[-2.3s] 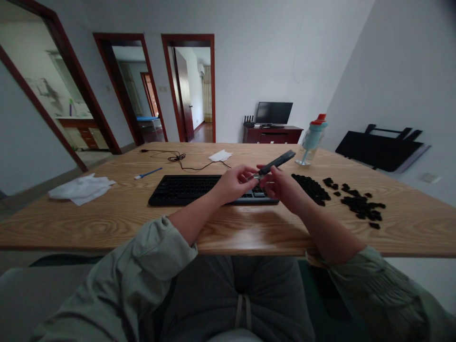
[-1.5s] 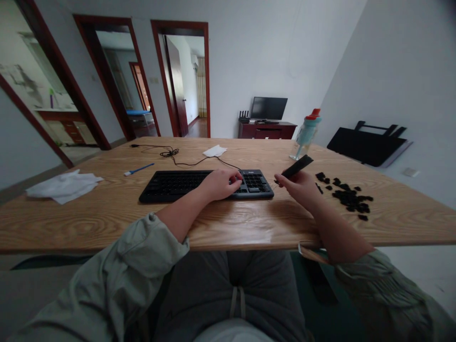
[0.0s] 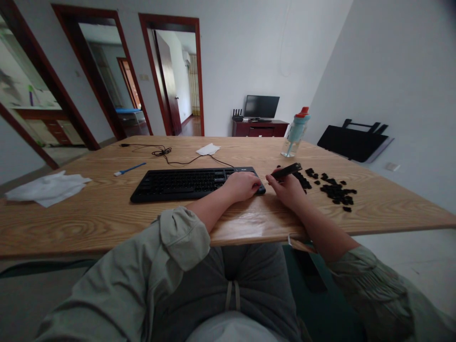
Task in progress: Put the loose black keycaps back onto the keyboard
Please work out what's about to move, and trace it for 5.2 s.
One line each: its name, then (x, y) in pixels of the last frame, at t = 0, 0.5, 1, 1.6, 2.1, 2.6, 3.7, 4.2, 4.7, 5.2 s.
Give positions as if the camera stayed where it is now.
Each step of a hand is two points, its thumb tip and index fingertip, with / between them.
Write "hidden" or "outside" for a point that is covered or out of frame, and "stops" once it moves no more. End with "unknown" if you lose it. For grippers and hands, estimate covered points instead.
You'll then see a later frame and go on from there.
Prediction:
long black spacebar keycap: (286, 172) (282, 188) (281, 179) (293, 176) (288, 178) (282, 173) (284, 174) (281, 176) (280, 175) (285, 197)
right hand: (266, 177)/(270, 178) (266, 189)/(269, 187) (264, 183)/(269, 181) (268, 179)/(273, 178) (269, 184)/(266, 184) (265, 183)/(264, 178) (266, 179)/(268, 179) (263, 178)/(264, 177) (265, 172)/(263, 174) (271, 195)/(267, 190)

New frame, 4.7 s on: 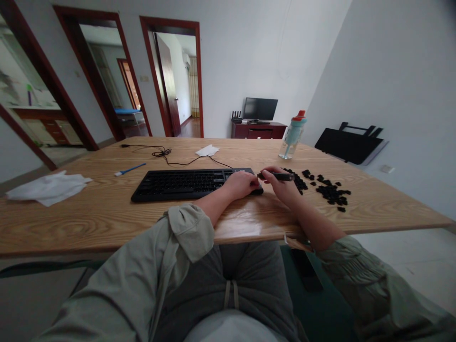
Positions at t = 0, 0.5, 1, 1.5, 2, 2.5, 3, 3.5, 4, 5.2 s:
long black spacebar keycap: (278, 177) (283, 198) (278, 185) (279, 193) (277, 191) (279, 192) (282, 170) (282, 175) (282, 177) (276, 185)
right hand: (263, 173)/(261, 175) (269, 195)/(265, 191) (265, 181)/(263, 180) (266, 189)/(263, 183) (264, 185)/(261, 179) (266, 185)/(262, 177) (262, 171)/(263, 173) (263, 172)/(263, 173) (263, 173)/(263, 175) (260, 184)/(262, 186)

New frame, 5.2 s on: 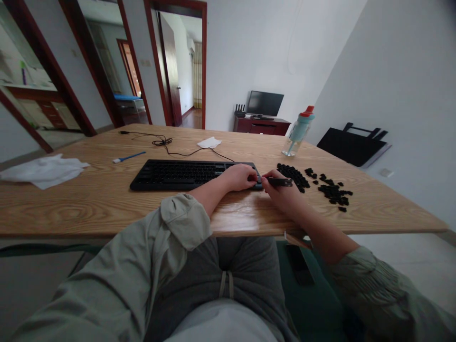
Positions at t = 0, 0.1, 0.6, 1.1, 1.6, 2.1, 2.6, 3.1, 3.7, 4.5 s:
long black spacebar keycap: (279, 181) (281, 177) (282, 176) (281, 178) (283, 176) (288, 171) (251, 144) (223, 140) (222, 142) (223, 144)
oblong black keycap: hidden hidden hidden hidden hidden hidden hidden hidden (266, 166) (260, 182)
left hand: (255, 183)/(255, 184) (257, 183)/(256, 184) (260, 181)/(260, 183) (260, 180)/(261, 184) (260, 178)/(264, 182) (262, 173)/(263, 166) (239, 154)/(239, 150) (215, 150)/(213, 147) (216, 151)/(213, 150) (216, 153)/(214, 152)
right hand: (262, 179)/(263, 181) (263, 175)/(264, 178) (264, 172)/(264, 172) (265, 172)/(263, 171) (267, 168)/(266, 168) (268, 165)/(267, 165) (257, 174)/(265, 178) (251, 180)/(260, 180) (266, 168)/(270, 174) (265, 186)/(259, 186)

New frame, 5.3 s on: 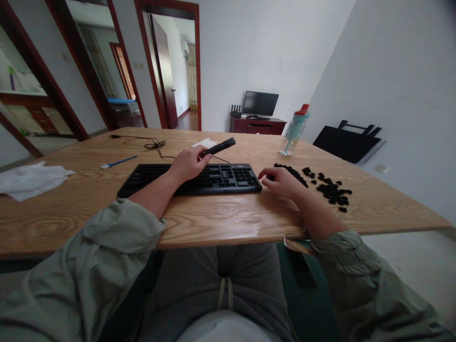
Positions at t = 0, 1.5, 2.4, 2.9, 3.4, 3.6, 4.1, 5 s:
long black spacebar keycap: (218, 147) (221, 144) (160, 127) (155, 133) (172, 144) (189, 149) (151, 140) (101, 177)
oblong black keycap: hidden (323, 205) (316, 202) (313, 200) stops
small square black keycap: (291, 195) (291, 195) (277, 194) (232, 168) (231, 175) (230, 175) (235, 172) (229, 182)
left hand: (211, 156)/(209, 156) (212, 155)/(209, 153) (156, 139)/(155, 137) (150, 143)/(150, 145) (165, 153)/(165, 154) (180, 156)/(180, 157) (144, 148)/(143, 149) (96, 184)/(91, 184)
right hand: (263, 182)/(258, 183) (321, 208)/(320, 208) (280, 197)/(282, 197) (232, 170)/(228, 166) (232, 183)/(231, 175) (231, 182)/(229, 175) (231, 175)/(238, 171) (224, 188)/(228, 181)

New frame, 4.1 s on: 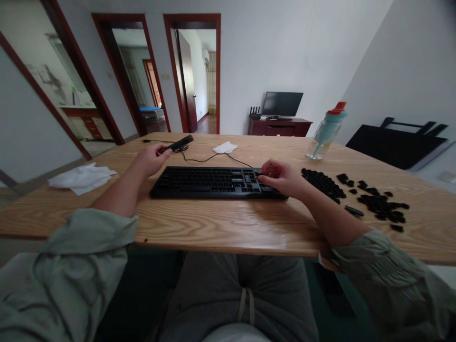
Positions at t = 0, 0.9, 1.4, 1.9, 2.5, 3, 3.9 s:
long black spacebar keycap: (179, 143) (136, 177) (141, 173) stops
small square black keycap: (259, 176) (254, 186) (255, 193) (266, 183) (252, 204) (239, 224) hidden
left hand: (171, 151)/(170, 151) (131, 183)/(128, 183) (138, 178)/(136, 172) (182, 159)/(185, 157) (242, 210)/(241, 208) (238, 210)/(238, 210) (201, 176)/(201, 169)
right hand: (255, 179)/(263, 175) (247, 192)/(251, 185) (249, 196)/(250, 189) (259, 179)/(261, 174) (244, 213)/(241, 204) (246, 218)/(235, 209) (245, 214)/(237, 210)

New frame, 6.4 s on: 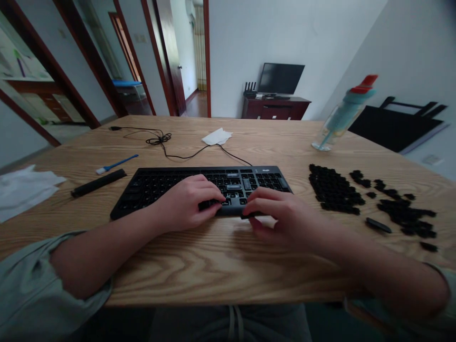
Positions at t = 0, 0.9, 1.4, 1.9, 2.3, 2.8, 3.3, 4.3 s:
oblong black keycap: (378, 225) (378, 225) (378, 225) (378, 225) (378, 225) (343, 207) (293, 180) (150, 266)
small square black keycap: (247, 216) (332, 224) (335, 219) (335, 219) (335, 219) (335, 219) (335, 219) hidden
left hand: (219, 204)/(225, 204) (217, 202)/(223, 203) (211, 196)/(218, 196) (212, 197)/(218, 197) (212, 197)/(218, 198) (212, 197)/(217, 198) (213, 198)/(222, 195) (156, 277)/(162, 263)
right hand: (253, 221)/(242, 219) (339, 221)/(335, 223) (409, 181)/(406, 184) (403, 215)/(390, 210) (388, 208)/(378, 208) unknown

